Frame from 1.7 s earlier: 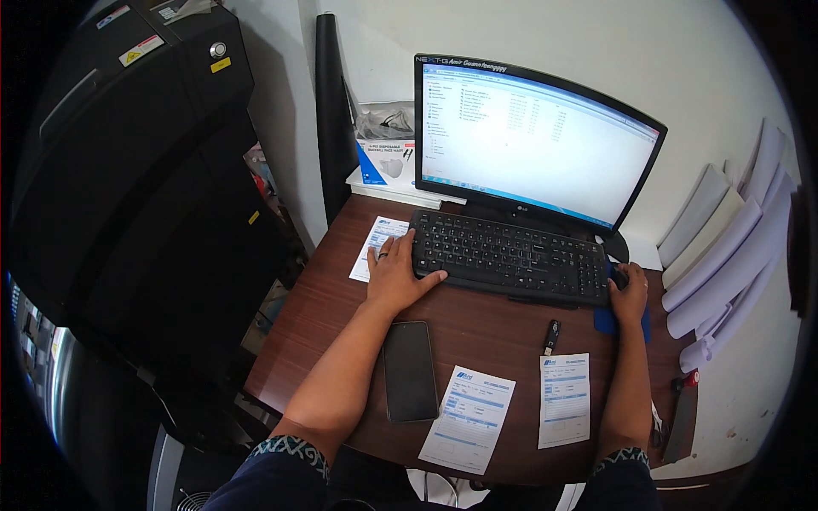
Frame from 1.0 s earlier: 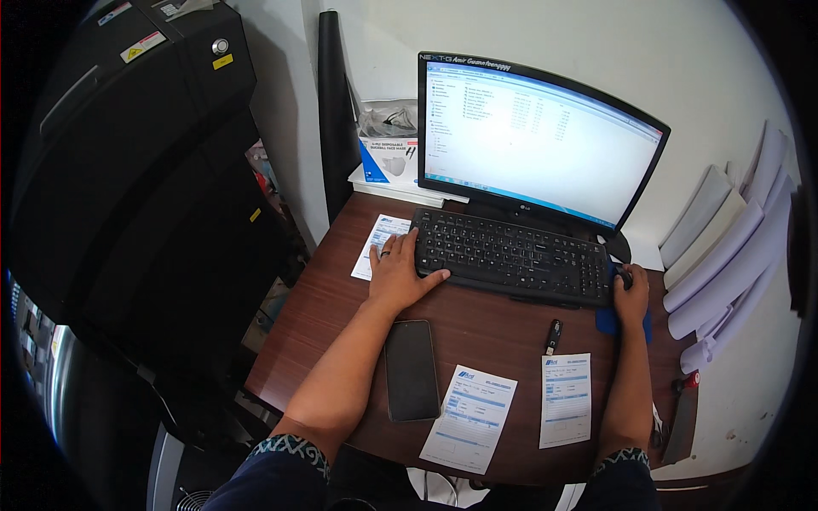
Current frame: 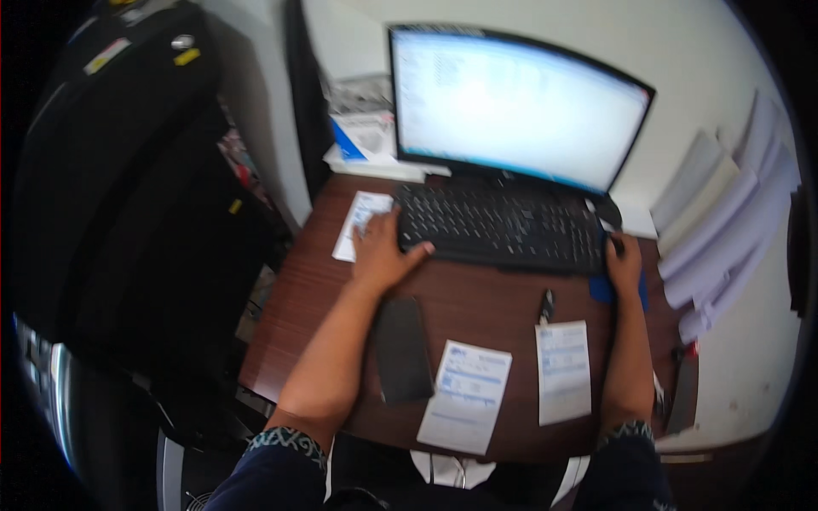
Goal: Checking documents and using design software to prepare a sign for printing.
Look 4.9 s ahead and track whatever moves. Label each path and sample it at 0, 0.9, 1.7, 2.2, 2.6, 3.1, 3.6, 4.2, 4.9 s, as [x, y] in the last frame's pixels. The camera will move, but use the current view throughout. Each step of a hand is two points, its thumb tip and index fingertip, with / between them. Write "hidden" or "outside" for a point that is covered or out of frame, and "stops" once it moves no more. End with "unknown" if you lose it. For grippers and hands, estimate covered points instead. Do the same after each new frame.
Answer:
left hand: [426, 249]/[391, 207] [422, 244]/[386, 203] [418, 240]/[386, 205] [384, 230]/[375, 200] [385, 229]/[378, 201] [399, 228]/[380, 201] [412, 231]/[381, 203] unknown

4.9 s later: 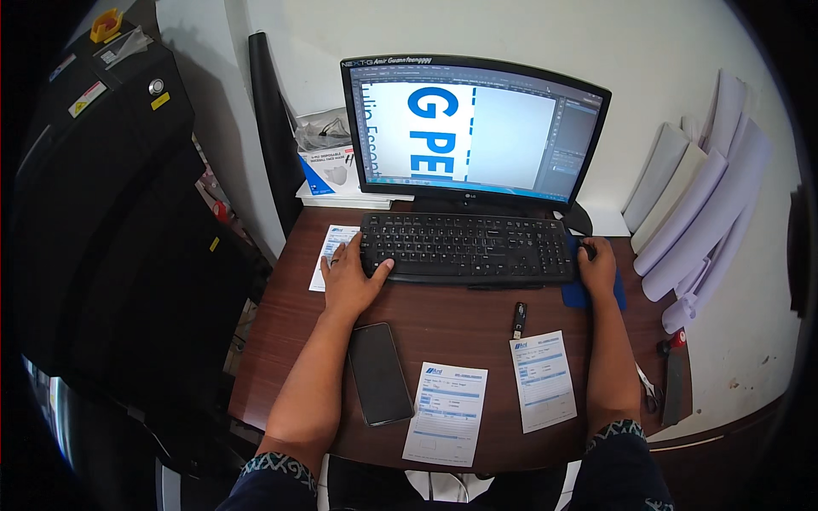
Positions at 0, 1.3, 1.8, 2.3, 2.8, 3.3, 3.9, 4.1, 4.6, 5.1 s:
left hand: [390, 264]/[356, 235] [397, 274]/[362, 237] [401, 275]/[364, 236] [400, 275]/[365, 236] [380, 264]/[379, 243] [380, 269]/[391, 263] [376, 259]/[376, 241] [374, 258]/[372, 241] [400, 275]/[356, 236] [404, 283]/[362, 238]
right hand: [583, 251]/[587, 241] [581, 251]/[586, 241] [579, 251]/[584, 241] [582, 251]/[586, 242] [589, 244]/[594, 232] [462, 240]/[458, 237] [586, 244]/[591, 236] [581, 250]/[586, 240] stops

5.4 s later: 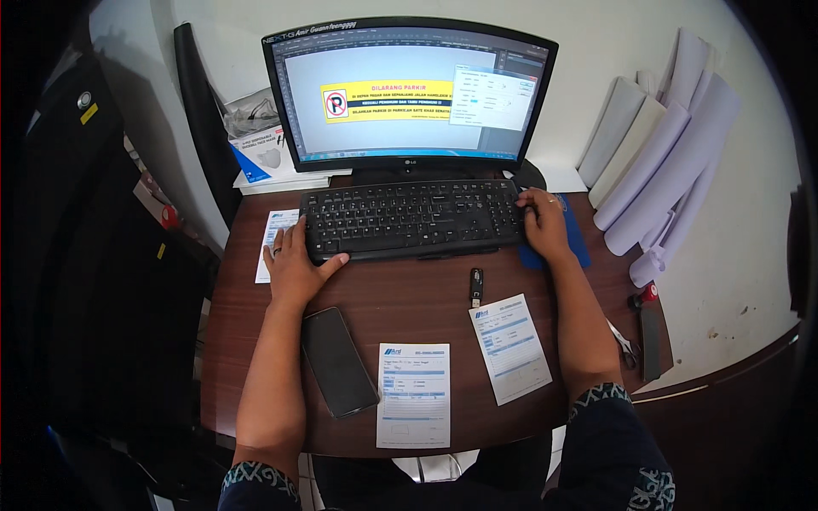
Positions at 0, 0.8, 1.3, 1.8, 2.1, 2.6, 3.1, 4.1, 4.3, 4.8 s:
right hand: [534, 210]/[529, 195] [535, 219]/[531, 197] [538, 212]/[538, 196] [535, 210]/[539, 201] [536, 209]/[538, 201] [535, 210]/[538, 201] [536, 208]/[541, 199] [534, 209]/[539, 201] [535, 207]/[539, 200] [521, 225]/[522, 219]

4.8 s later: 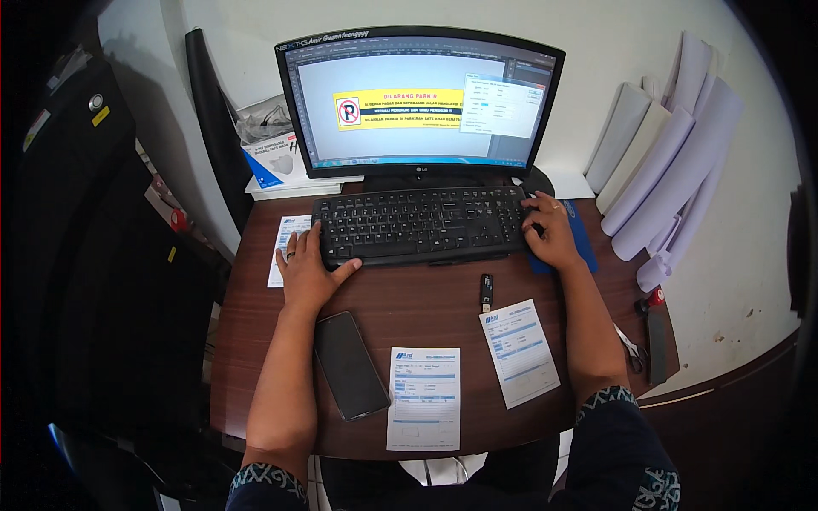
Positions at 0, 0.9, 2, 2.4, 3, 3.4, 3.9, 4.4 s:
black computer mouse: [538, 227] [552, 212] [553, 213] [552, 214] [553, 213] [550, 215] stops
right hand: [528, 230]/[529, 224] [544, 214]/[553, 199] [547, 216]/[550, 202] [548, 218]/[551, 202] [548, 218]/[552, 202] [543, 217]/[547, 204] stops

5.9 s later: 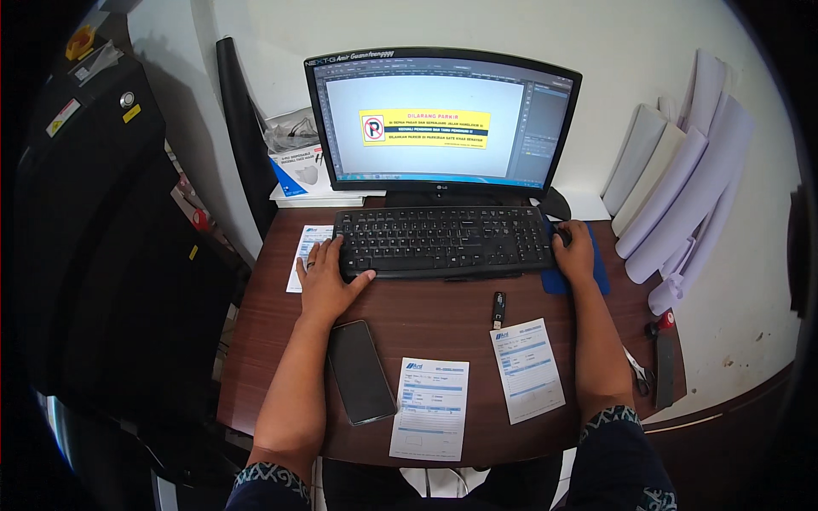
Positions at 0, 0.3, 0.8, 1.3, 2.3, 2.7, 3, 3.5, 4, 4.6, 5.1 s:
left hand: [371, 276]/[336, 239] [372, 274]/[335, 240] [371, 274]/[338, 238] [364, 267]/[363, 243] [353, 264]/[331, 231] [351, 258]/[354, 239] [358, 262]/[367, 244] [334, 247]/[331, 241] stops

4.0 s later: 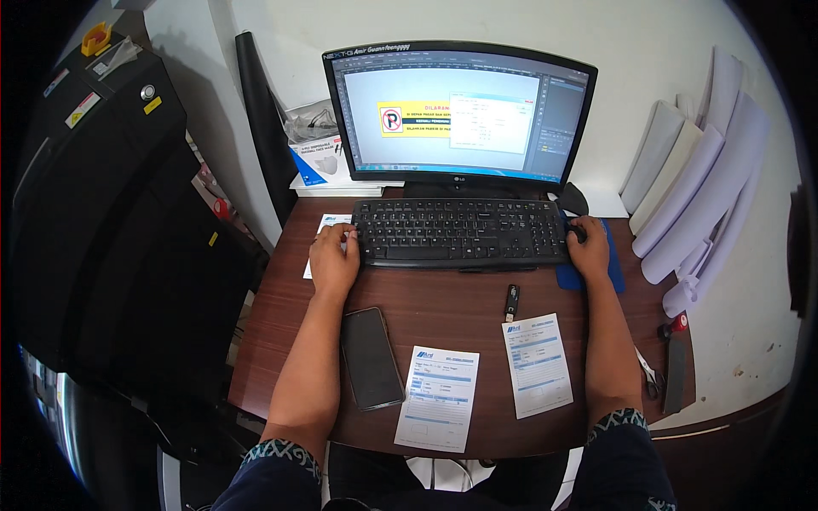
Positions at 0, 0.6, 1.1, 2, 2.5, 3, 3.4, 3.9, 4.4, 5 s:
left hand: [352, 234]/[351, 231] [354, 236]/[351, 232] [355, 236]/[352, 230] [358, 236]/[353, 230] [352, 246]/[351, 224] [380, 247]/[391, 229] [371, 245]/[375, 217] [350, 245]/[350, 220] stops
right hand: [573, 234]/[576, 223] [574, 234]/[577, 222] [582, 232]/[587, 220] [567, 246]/[563, 244] [575, 232]/[574, 217] [586, 228]/[587, 211] [583, 229]/[587, 220] stops

